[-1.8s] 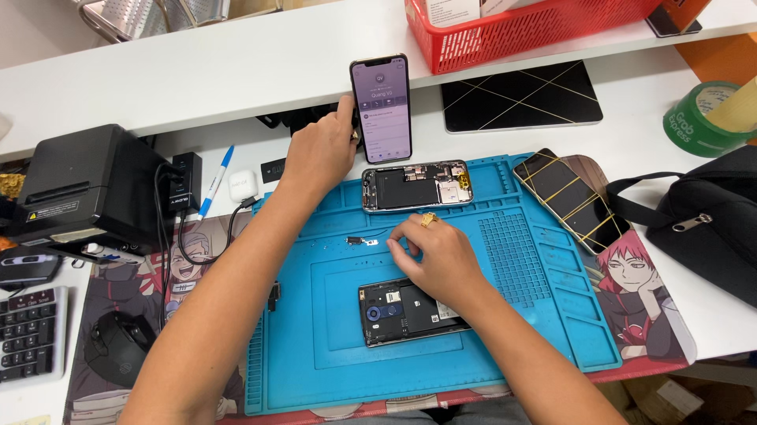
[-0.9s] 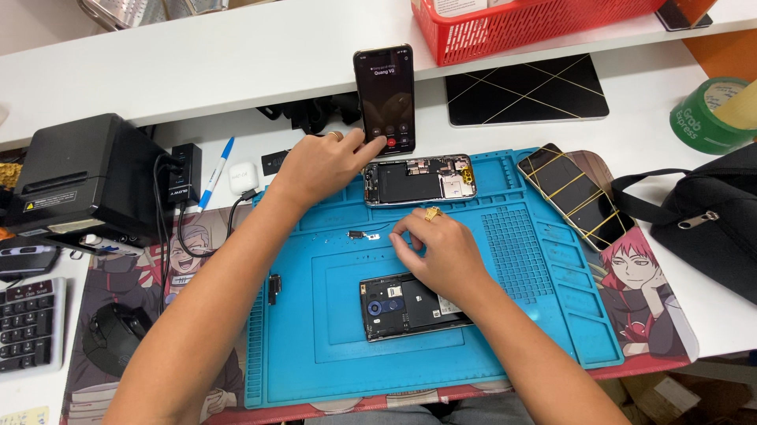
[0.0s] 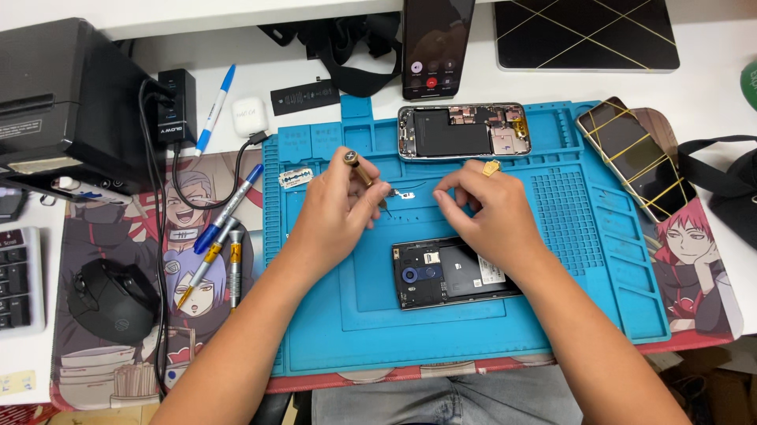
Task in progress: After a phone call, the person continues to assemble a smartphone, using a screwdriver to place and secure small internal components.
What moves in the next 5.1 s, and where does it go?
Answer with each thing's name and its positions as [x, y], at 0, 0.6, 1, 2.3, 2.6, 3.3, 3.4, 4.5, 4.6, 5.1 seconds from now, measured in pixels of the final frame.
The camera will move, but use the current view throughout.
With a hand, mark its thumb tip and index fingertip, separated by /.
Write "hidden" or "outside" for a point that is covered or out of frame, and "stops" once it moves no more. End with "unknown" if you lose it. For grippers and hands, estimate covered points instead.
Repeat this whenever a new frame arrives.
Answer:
left hand: [384, 188]/[375, 179] [384, 179]/[376, 171] [388, 180]/[380, 172] [422, 238]/[429, 221] [433, 242]/[438, 235] [448, 256]/[454, 252] [445, 252]/[458, 250] [447, 248]/[461, 252] [453, 268]/[456, 252] [453, 264]/[453, 258]
right hand: [441, 194]/[439, 195] [417, 221]/[411, 210] [418, 219]/[421, 220] [436, 244]/[447, 245] [435, 245]/[447, 244] [428, 253]/[446, 244] [423, 253]/[446, 244] [426, 246]/[443, 241] stops

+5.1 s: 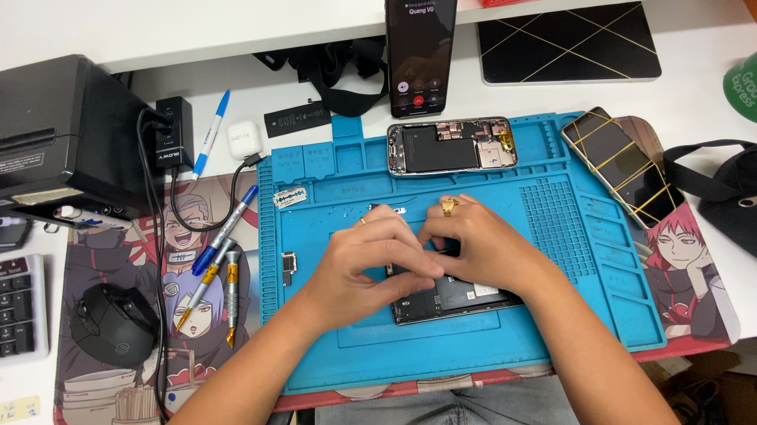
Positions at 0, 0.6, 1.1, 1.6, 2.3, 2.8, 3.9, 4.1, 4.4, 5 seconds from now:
gold precision screwdriver: hidden [359, 210] [372, 210] [379, 212] [382, 213] hidden hidden hidden hidden hidden
left hand: [440, 279]/[439, 274] [373, 198]/[379, 186] [366, 198]/[364, 185] [371, 201]/[367, 191] [382, 205]/[381, 193] [399, 232]/[401, 232] [409, 240]/[417, 238] [414, 246]/[412, 241] [414, 245]/[417, 244] [417, 253]/[415, 246]
right hand: [420, 261]/[432, 254] [427, 228]/[428, 229] [414, 242]/[410, 226] [413, 240]/[415, 237] [412, 235]/[419, 232] [414, 258]/[417, 254] [412, 257]/[412, 259] stops

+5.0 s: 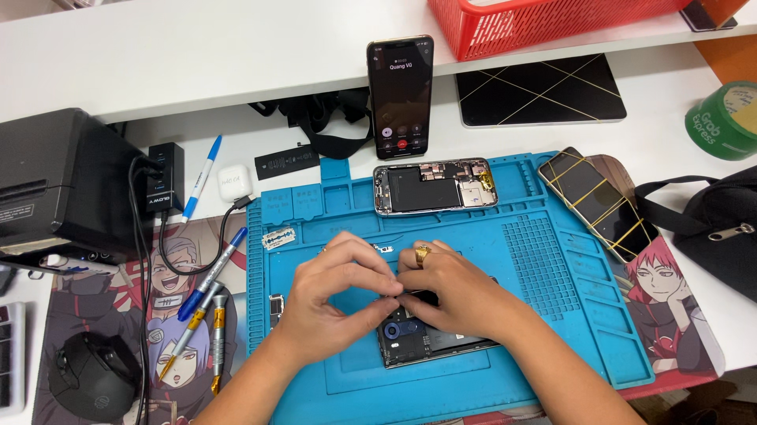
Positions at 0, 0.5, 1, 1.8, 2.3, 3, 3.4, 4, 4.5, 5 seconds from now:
left hand: [400, 298]/[398, 291] [400, 294]/[398, 292] [400, 296]/[398, 295] [407, 304]/[404, 296] [394, 291]/[405, 287] [396, 290]/[405, 288] [361, 249]/[359, 236] [356, 244]/[347, 228] stops
right hand: [396, 298]/[402, 303] [394, 297]/[402, 304] [398, 296]/[405, 305] [402, 274]/[398, 282] [422, 247]/[411, 248] [417, 252]/[406, 254] [416, 253]/[405, 253] [410, 265]/[399, 259] [400, 272]/[401, 269] [402, 269]/[406, 268]

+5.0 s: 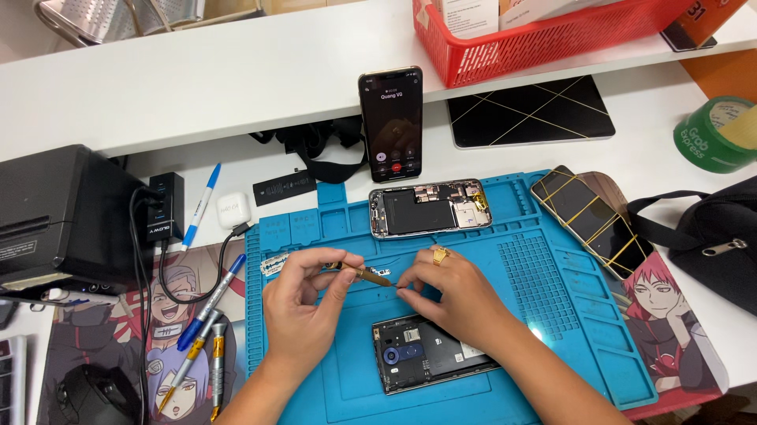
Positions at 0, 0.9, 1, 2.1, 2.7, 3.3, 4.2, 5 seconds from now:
left hand: [351, 273]/[342, 258] [402, 319]/[395, 308] [403, 319]/[396, 307] [420, 337]/[422, 342] [420, 337]/[424, 337] [418, 335]/[422, 337] [404, 326]/[406, 322] [341, 277]/[331, 279]
right hand: [399, 292]/[402, 291] [404, 310]/[407, 309] [403, 310]/[408, 310] [402, 305]/[420, 318] [406, 302]/[423, 316] [404, 302]/[416, 317] [400, 310]/[399, 312] [420, 277]/[423, 292]

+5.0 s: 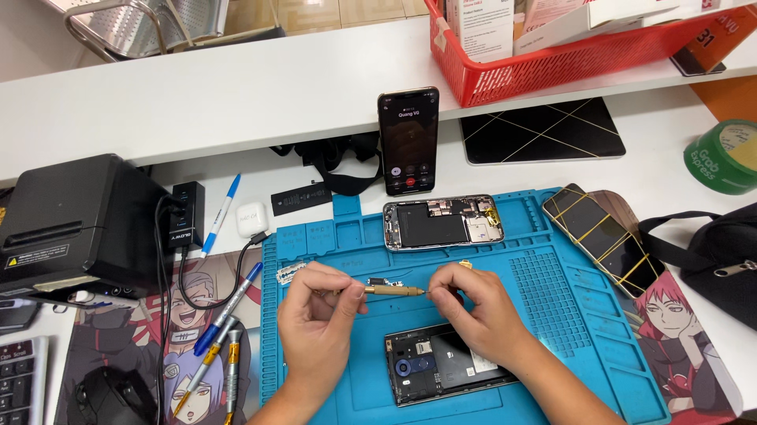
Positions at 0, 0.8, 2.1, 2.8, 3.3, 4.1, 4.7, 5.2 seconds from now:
gold precision screwdriver: [381, 290] [382, 291] [371, 289] [370, 290] [370, 291] [378, 312] stops
left hand: [358, 286]/[349, 287] [356, 285]/[351, 280] [381, 280]/[387, 288] [370, 282]/[382, 289] [372, 283]/[384, 290] [392, 306]/[401, 314] [382, 297]/[392, 305] [388, 304]/[397, 309]
right hand: [434, 288]/[436, 303] [441, 280]/[435, 287] [423, 293]/[409, 288] [412, 308]/[410, 307] [409, 309]/[410, 308] [429, 314]/[411, 308] [414, 330]/[419, 324] [409, 328]/[419, 327]

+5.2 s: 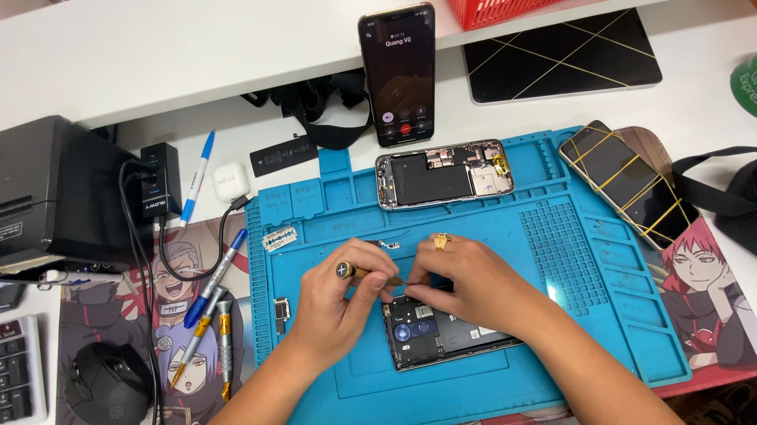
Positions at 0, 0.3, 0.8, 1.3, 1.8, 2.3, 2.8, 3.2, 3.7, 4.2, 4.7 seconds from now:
gold precision screwdriver: [368, 276] [374, 275] [371, 292] hidden hidden hidden hidden hidden hidden hidden hidden
left hand: [379, 273]/[390, 276] [383, 273]/[396, 278] [393, 300]/[380, 276] [441, 341]/[436, 316] [449, 333]/[476, 338] [441, 341]/[464, 348] [450, 354]/[460, 357] [448, 346]/[461, 350] [457, 356]/[457, 357] [453, 351]/[463, 355] [443, 342]/[452, 325]
right hand: [408, 292]/[418, 290] [408, 291]/[420, 291] [441, 289]/[409, 290] [430, 291]/[410, 292] [414, 295]/[417, 295] [409, 300]/[416, 297] [410, 305]/[417, 298] [409, 301]/[421, 300] [408, 302]/[422, 299] [412, 296]/[427, 300] [416, 299]/[413, 300]

